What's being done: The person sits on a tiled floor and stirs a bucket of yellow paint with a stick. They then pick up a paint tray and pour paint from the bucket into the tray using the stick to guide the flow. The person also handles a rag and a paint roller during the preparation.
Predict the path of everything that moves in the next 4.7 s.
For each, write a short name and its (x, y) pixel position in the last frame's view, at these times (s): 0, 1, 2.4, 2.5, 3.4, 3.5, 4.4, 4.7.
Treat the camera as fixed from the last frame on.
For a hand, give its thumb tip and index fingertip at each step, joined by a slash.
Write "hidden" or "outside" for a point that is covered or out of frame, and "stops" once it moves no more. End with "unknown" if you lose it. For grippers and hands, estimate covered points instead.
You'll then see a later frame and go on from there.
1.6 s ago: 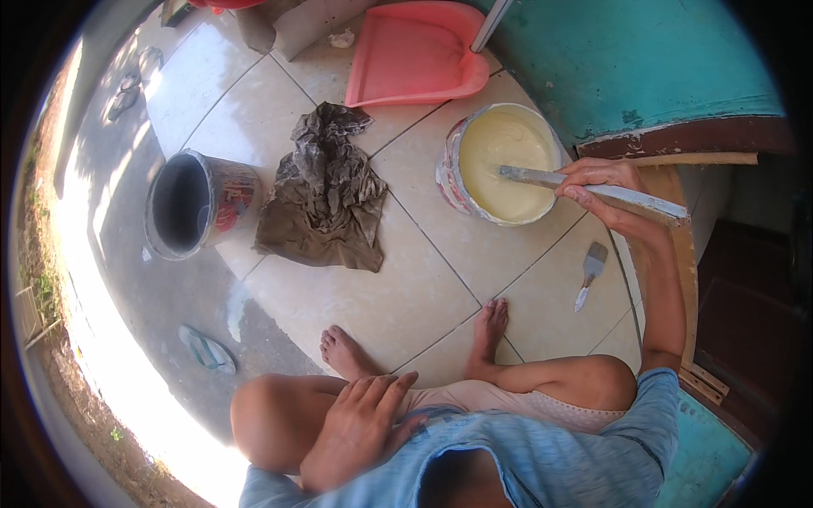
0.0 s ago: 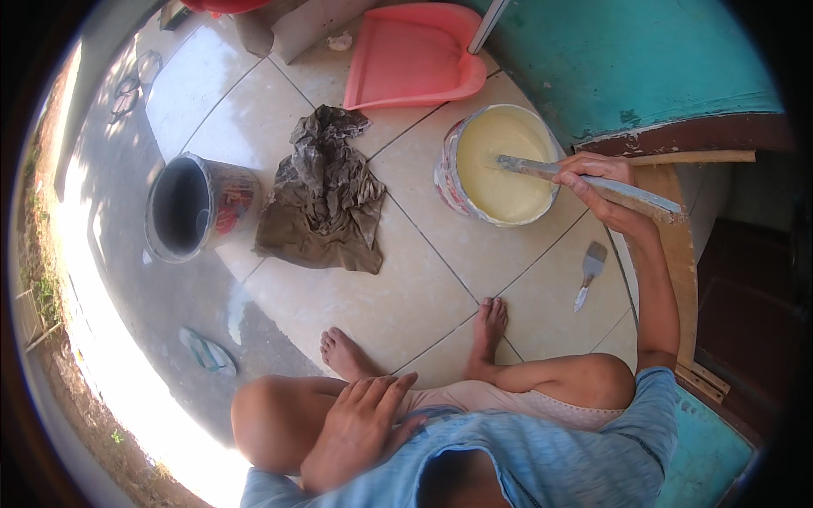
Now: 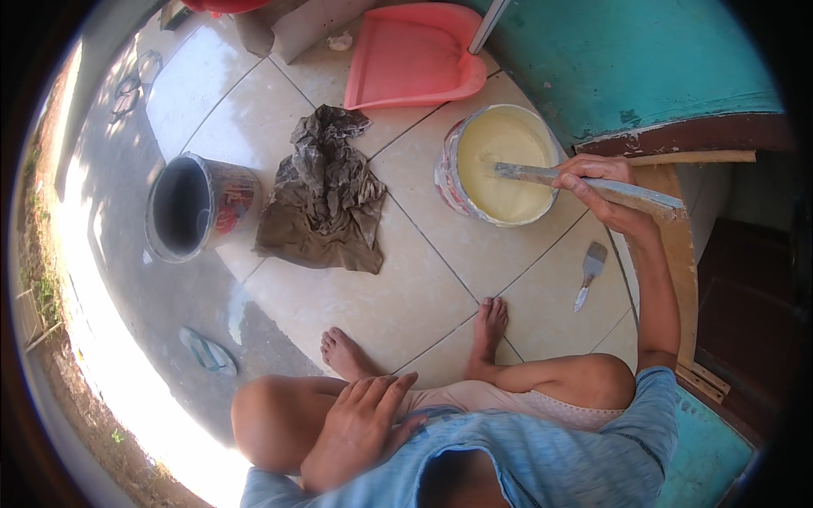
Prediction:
paint-stained wooden stirring stick: (587, 185) (597, 171) (609, 168) (608, 173) (604, 178) (606, 182) (586, 181) (612, 176)
left hand: (421, 421)/(411, 375) (407, 419)/(390, 377) (401, 417)/(384, 379) stops
right hand: (569, 177)/(562, 181) (589, 133)/(582, 169) (609, 141)/(608, 172) (601, 146)/(599, 174) (599, 154)/(600, 185) (604, 155)/(600, 184) (680, 178)/(666, 201) (720, 196)/(700, 217)

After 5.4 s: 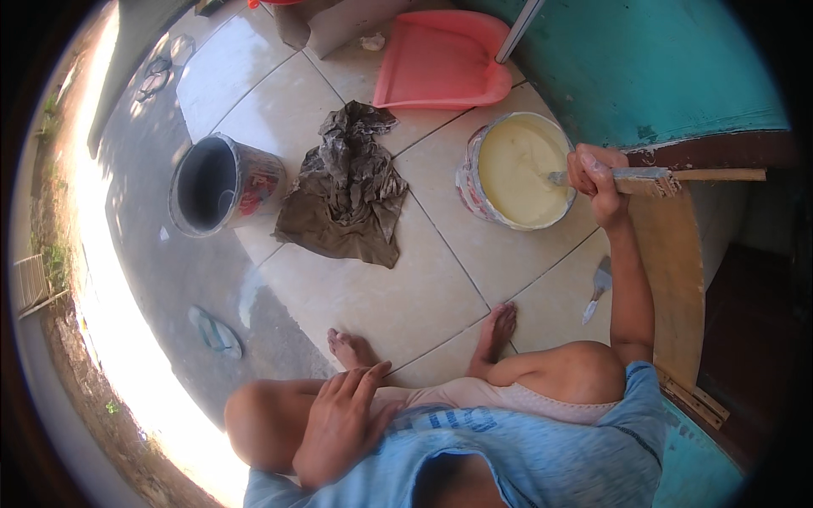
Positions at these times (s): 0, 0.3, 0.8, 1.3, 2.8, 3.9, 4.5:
paint-stained wooden stirring stick: (610, 179) (587, 201) (621, 166) (580, 142) (602, 207) (626, 195) (626, 196)
right hand: (588, 155)/(598, 185) (564, 186)/(577, 207) (603, 133)/(608, 168) (558, 114)/(565, 145) (604, 189)/(600, 213) (629, 177)/(623, 199) (641, 172)/(631, 200)

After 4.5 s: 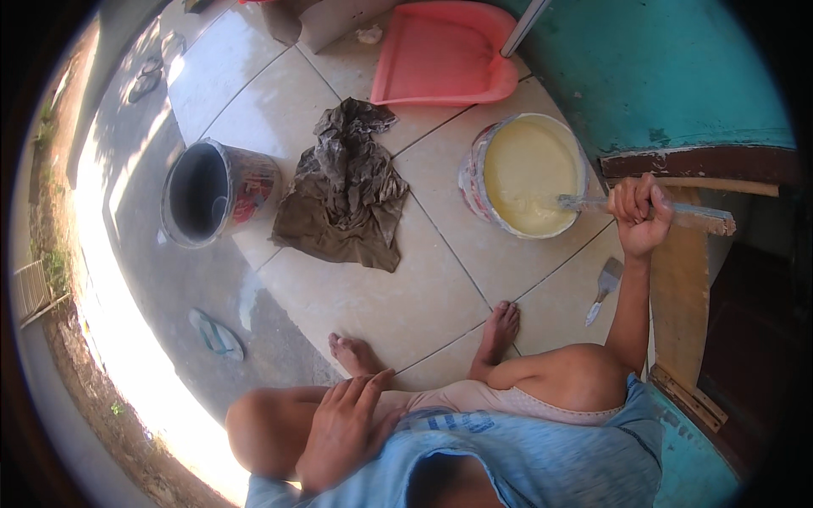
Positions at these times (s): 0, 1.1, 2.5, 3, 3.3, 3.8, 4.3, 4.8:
paint-stained wooden stirring stick: (638, 210) (636, 198) (639, 186) (638, 190) (608, 172) (647, 137) stops
left hand: (401, 416)/(387, 375) (404, 414)/(390, 375) (403, 415)/(390, 377) (405, 415)/(391, 375) (406, 399)/(389, 359) (414, 350)/(403, 342) (265, 504)/(264, 499) (130, 423)/(144, 428)
right hand: (654, 185)/(642, 212) (652, 169)/(640, 200) (638, 160)/(626, 184) (639, 166)/(628, 192) (643, 143)/(634, 168) (622, 269)/(617, 271) (510, 485)/(533, 454) (108, 211)/(130, 232)

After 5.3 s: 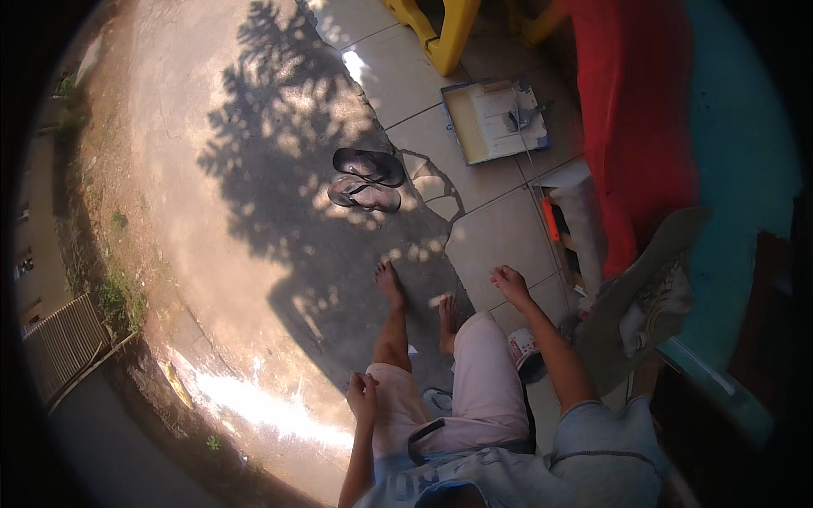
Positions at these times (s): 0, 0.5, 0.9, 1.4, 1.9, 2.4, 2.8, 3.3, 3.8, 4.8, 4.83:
blue paint tray coated in yellow paint: (495, 119) (495, 119) (485, 127) (434, 167) (377, 303) (503, 422) (556, 461) (572, 411) (573, 423) (527, 478) (530, 476)
paint roller with orange handle: (530, 165) (530, 165) (530, 165) (530, 165) (530, 165) (530, 165) (593, 467) (643, 408) (649, 407) (603, 466) (603, 467)
left hand: (368, 376)/(369, 382) (423, 330)/(414, 333) (418, 320)/(407, 326) (379, 323)/(378, 328) (287, 241)/(287, 224) (495, 392)/(491, 377) (560, 452)/(561, 436) (567, 447)/(569, 424) (557, 464)/(555, 445) outside outside
right hand: (492, 269)/(492, 275) (544, 155)/(532, 158) (541, 157)/(529, 150) (505, 190)/(490, 193) (476, 300)/(439, 295) (560, 428)/(537, 412) (606, 472)/(600, 456) (648, 434)/(645, 421) (678, 409)/(688, 393) (632, 463)/(636, 461) (632, 465)/(635, 463)

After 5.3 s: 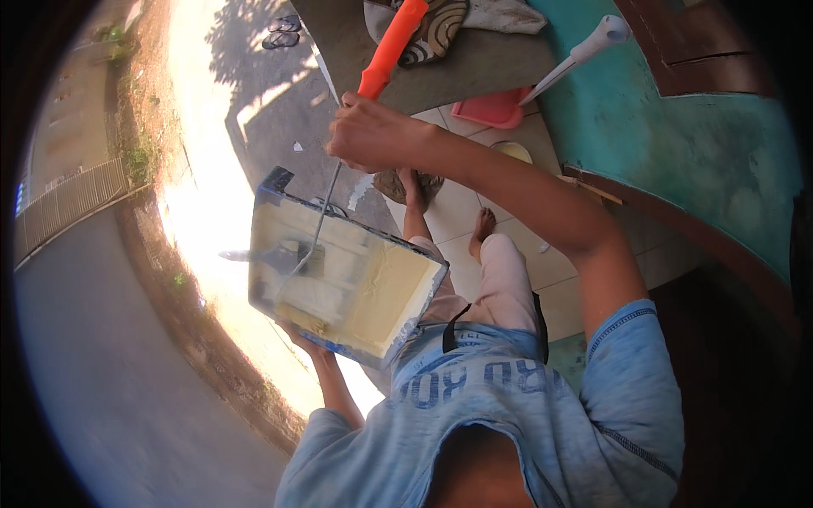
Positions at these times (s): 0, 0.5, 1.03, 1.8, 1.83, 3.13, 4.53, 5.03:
blue paint tray coated in yellow paint: (344, 273) (346, 262) (325, 243) (337, 265) (338, 264) (375, 217) (371, 211) (411, 209)
paint roller with orange handle: (337, 174) (369, 192) (417, 277) (457, 198) (457, 191) (440, 166) stops
left hand: (278, 320)/(288, 298) (279, 310)/(290, 287) (278, 299)/(290, 270) (313, 308)/(318, 292) (314, 307)/(319, 291) (341, 252)/(347, 232) (334, 257)/(335, 244) (367, 240)/(371, 225)
right hand: (350, 148)/(355, 147) (376, 189)/(388, 168) (484, 289)/(496, 284) (492, 222)/(495, 218) (492, 215)/(495, 212) (356, 194)/(353, 177) (435, 202)/(437, 191) (565, 211)/(578, 217)

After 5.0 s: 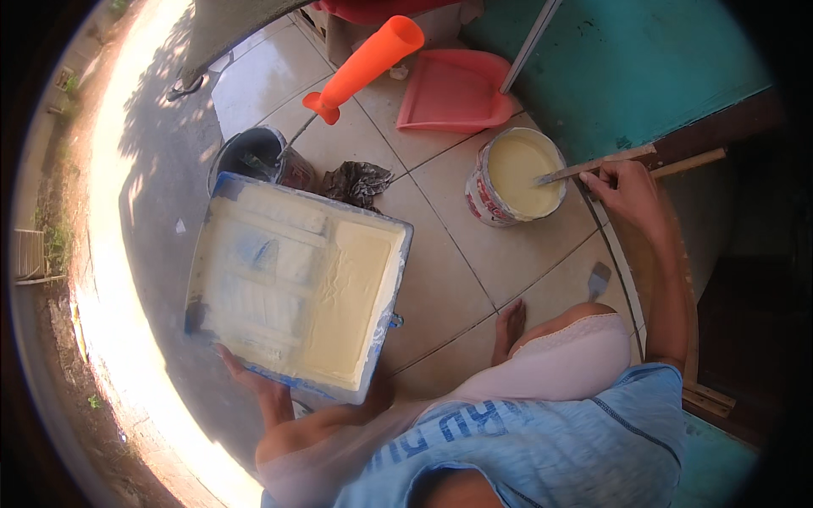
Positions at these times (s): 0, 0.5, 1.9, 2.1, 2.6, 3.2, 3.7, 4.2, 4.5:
paint-stained wooden stirring stick: (594, 165) (585, 162) (638, 206) (640, 209) (628, 207) (618, 204) stops
blue paint tray coated in yellow paint: (299, 282) (361, 270) (406, 201) (411, 212) (391, 189) (357, 198) (375, 196) (401, 229) (419, 232)
left hand: (218, 343)/(232, 319) (270, 302)/(287, 283) (295, 201)/(312, 185) (303, 201)/(316, 186) (281, 179)/(301, 166) (237, 225)/(256, 200) (268, 207)/(273, 187) (307, 288)/(296, 252) (332, 315)/(320, 271)
right hand: (585, 185)/(609, 190) (565, 171)/(575, 156) (655, 227)/(655, 209) (656, 229)/(656, 214) (641, 225)/(647, 219) (634, 227)/(639, 218) (637, 229)/(641, 219) (635, 226)/(638, 215) (631, 223)/(635, 213)

